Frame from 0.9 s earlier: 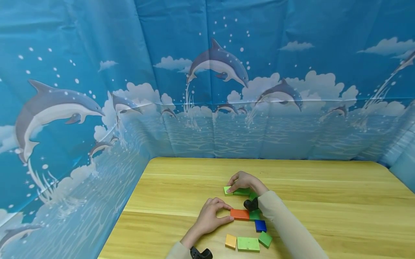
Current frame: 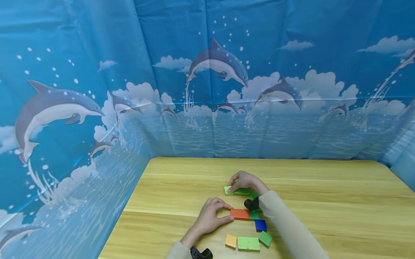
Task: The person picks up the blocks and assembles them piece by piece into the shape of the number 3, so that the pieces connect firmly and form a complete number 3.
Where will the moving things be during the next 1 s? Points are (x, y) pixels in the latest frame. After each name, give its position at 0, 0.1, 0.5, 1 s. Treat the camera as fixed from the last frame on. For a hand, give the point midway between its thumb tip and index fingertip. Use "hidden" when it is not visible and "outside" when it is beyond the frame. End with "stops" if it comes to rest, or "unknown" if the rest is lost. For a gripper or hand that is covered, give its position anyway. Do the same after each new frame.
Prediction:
right hand: (234, 189) (234, 189) (236, 184) (259, 177)

